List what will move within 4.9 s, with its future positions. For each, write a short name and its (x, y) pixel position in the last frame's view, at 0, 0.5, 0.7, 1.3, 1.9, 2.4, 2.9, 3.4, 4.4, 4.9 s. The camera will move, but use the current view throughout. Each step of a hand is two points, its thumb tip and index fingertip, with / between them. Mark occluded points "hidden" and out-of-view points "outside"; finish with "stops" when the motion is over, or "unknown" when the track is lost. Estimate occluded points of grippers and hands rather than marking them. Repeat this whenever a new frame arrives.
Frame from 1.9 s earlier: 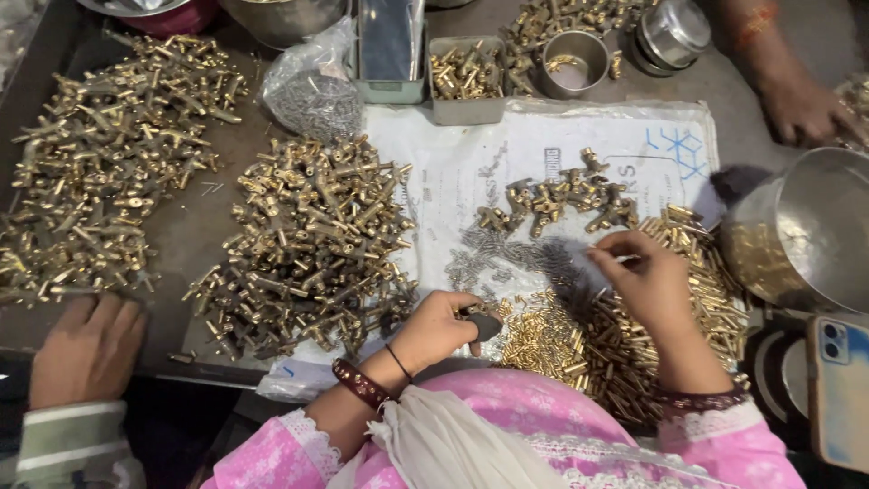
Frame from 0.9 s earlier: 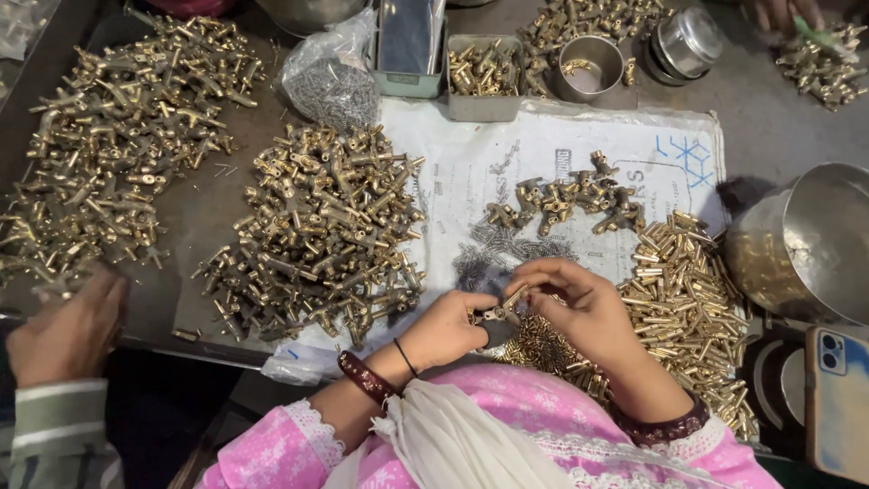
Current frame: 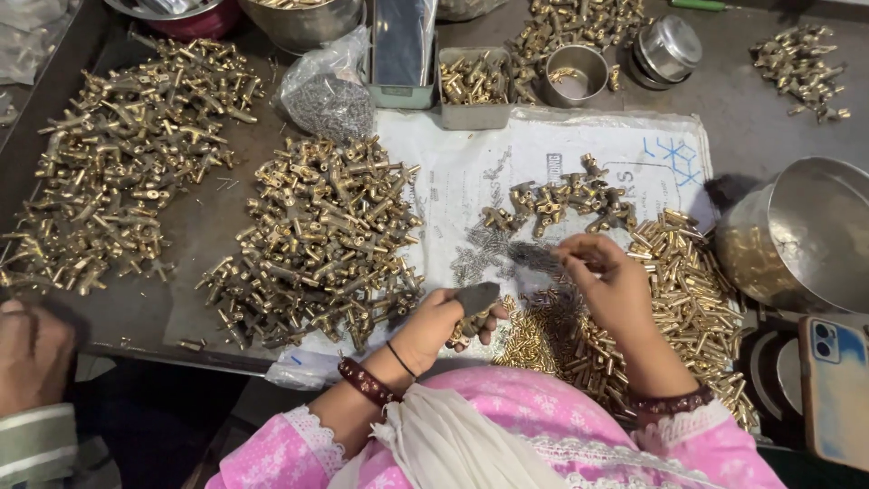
brass valve fitting: (470, 325) (463, 311) (457, 312) (460, 352) hidden hidden hidden hidden hidden hidden
left hand: (481, 297)/(499, 316) (469, 284)/(488, 298) (463, 267)/(480, 303) (472, 308)/(484, 320) (345, 225)/(325, 175) (388, 331)/(375, 277) (403, 366)/(423, 333) (409, 354)/(416, 330) (398, 337)/(409, 316) (393, 336)/(403, 312)
right hand: (567, 261)/(564, 247) (521, 308)/(523, 292) (521, 302)/(527, 287) (495, 342)/(500, 334) (586, 373)/(587, 358) (618, 389)/(633, 360) (602, 403)/(596, 365) (593, 387)/(585, 364) stops

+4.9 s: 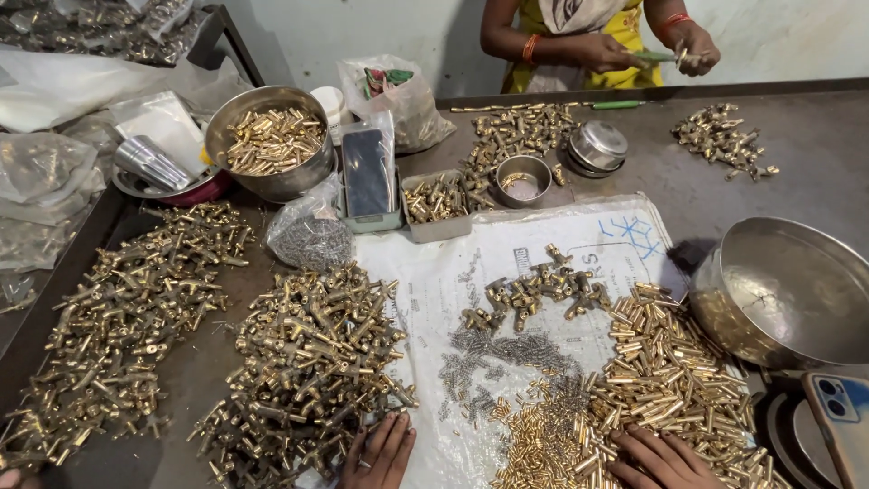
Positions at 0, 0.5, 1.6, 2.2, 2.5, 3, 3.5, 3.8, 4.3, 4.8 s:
brass valve fitting: hidden hidden hidden hidden hidden hidden (586, 319) (561, 343) (491, 399) (489, 377)
left hand: (401, 460)/(408, 431) (405, 478)/(405, 434) (400, 488)/(407, 433) outside/(411, 432) outside/(415, 430) (452, 341)/(435, 297) (489, 383)/(510, 373) (490, 389)/(512, 376) (495, 391)/(510, 377) (500, 400)/(500, 370)
right hand: (622, 487)/(611, 456) outside/(614, 459) outside/(619, 466) outside/(615, 465) outside/(618, 463) (593, 317)/(594, 299) (587, 327)/(591, 316) (570, 352)/(566, 340) (580, 354)/(577, 343) (571, 352)/(563, 341)

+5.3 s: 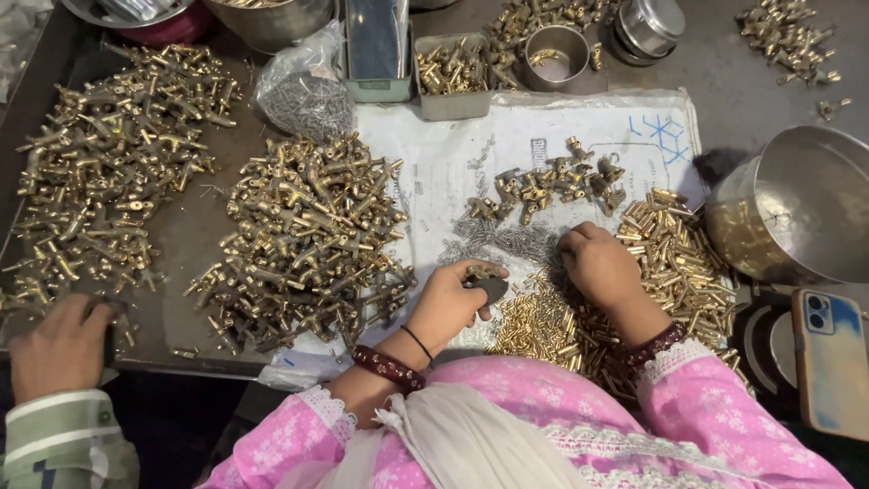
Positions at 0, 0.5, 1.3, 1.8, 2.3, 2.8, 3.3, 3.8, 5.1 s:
brass valve fitting: (478, 273) (477, 266) (480, 300) (480, 293) (477, 293) (484, 291) (490, 274) (482, 272) (490, 297)
short brass rod: hidden hidden hidden hidden (535, 275) (513, 291) (512, 275) (511, 292) hidden
left hand: (484, 298)/(505, 276) (481, 290)/(504, 266) (484, 323)/(505, 304) (484, 313)/(500, 298) (484, 311)/(496, 295) (487, 309)/(505, 294) (493, 296)/(508, 276) (486, 291)/(498, 281) (490, 324)/(510, 294)
right hand: (565, 253)/(562, 244) (621, 243)/(617, 235) (589, 255)/(588, 250) (594, 261)/(594, 250) (544, 283)/(538, 269) (525, 296)/(516, 282) (527, 288)/(518, 274) (521, 299)/(514, 282) (556, 260)/(555, 248)

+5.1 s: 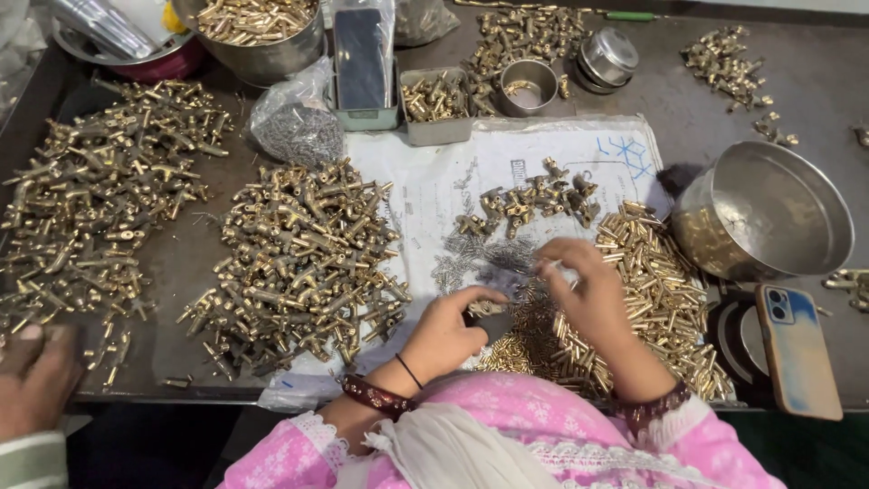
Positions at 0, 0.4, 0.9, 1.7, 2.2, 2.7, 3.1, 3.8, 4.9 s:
brass valve fitting: (485, 308) (478, 288) (488, 301) (493, 310) (473, 300) stops
short brass rod: hidden hidden (509, 276) (502, 296) hidden hidden hidden hidden hidden
left hand: (486, 334)/(503, 305) (489, 305)/(504, 288) (486, 316)/(497, 301) (498, 330)/(514, 316) (478, 278)/(492, 303) (471, 282)/(490, 299) (460, 290)/(484, 300) (460, 284)/(482, 300) (463, 275)/(483, 303)
right hand: (545, 270)/(542, 259) (596, 276)/(600, 263) (525, 270)/(513, 259) (520, 289)/(513, 263) (538, 286)/(531, 271) (514, 308)/(511, 296) (524, 303)/(519, 291) (556, 278)/(553, 268) (507, 304)/(509, 289)

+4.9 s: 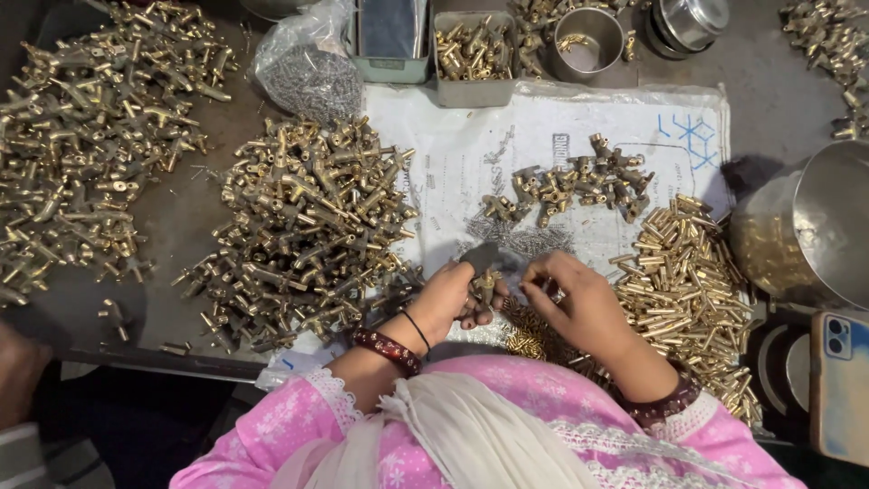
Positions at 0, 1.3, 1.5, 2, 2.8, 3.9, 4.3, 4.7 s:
brass valve fitting: (483, 288) (479, 292) (479, 289) (495, 311) (488, 272) (495, 286) (490, 285) (507, 300)
small cluster of brass fittings: (570, 183) (557, 184) (552, 186) stops
short brass rod: hidden hidden hidden hidden hidden hidden (551, 264) (523, 291)
left hand: (481, 255)/(500, 288) (489, 263)/(500, 293) (480, 266)/(500, 283) (488, 301)/(512, 297) (490, 293)/(505, 279) (494, 308)/(512, 295) (496, 303)/(516, 292) (504, 322)/(525, 307)
right hand: (527, 292)/(530, 277) (626, 157)/(625, 146) (615, 186)/(612, 176) (573, 257)/(581, 240) (531, 278)/(532, 266) (629, 238)/(631, 226) (560, 258)/(554, 252) (539, 287)/(527, 281)

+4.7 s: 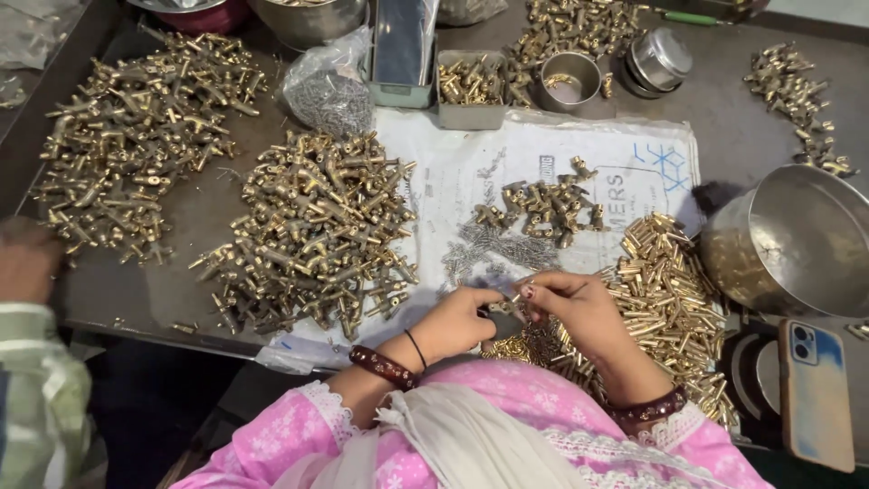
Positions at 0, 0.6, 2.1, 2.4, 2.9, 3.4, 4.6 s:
brass valve fitting: (502, 307) (504, 313) (468, 303) (467, 302) (470, 322) (481, 315) (472, 278)
left hand: (499, 327)/(519, 314) (497, 336)/(523, 321) (463, 274)/(487, 300) (465, 272)/(487, 302) (472, 291)/(488, 304) (488, 283)/(505, 299) (482, 288)/(493, 281)
right hand: (531, 294)/(521, 289) (526, 295)/(524, 304) (510, 307)/(507, 296) (512, 305)/(509, 294) (494, 314)/(495, 303) (502, 310)/(508, 301) (580, 260)/(578, 251)

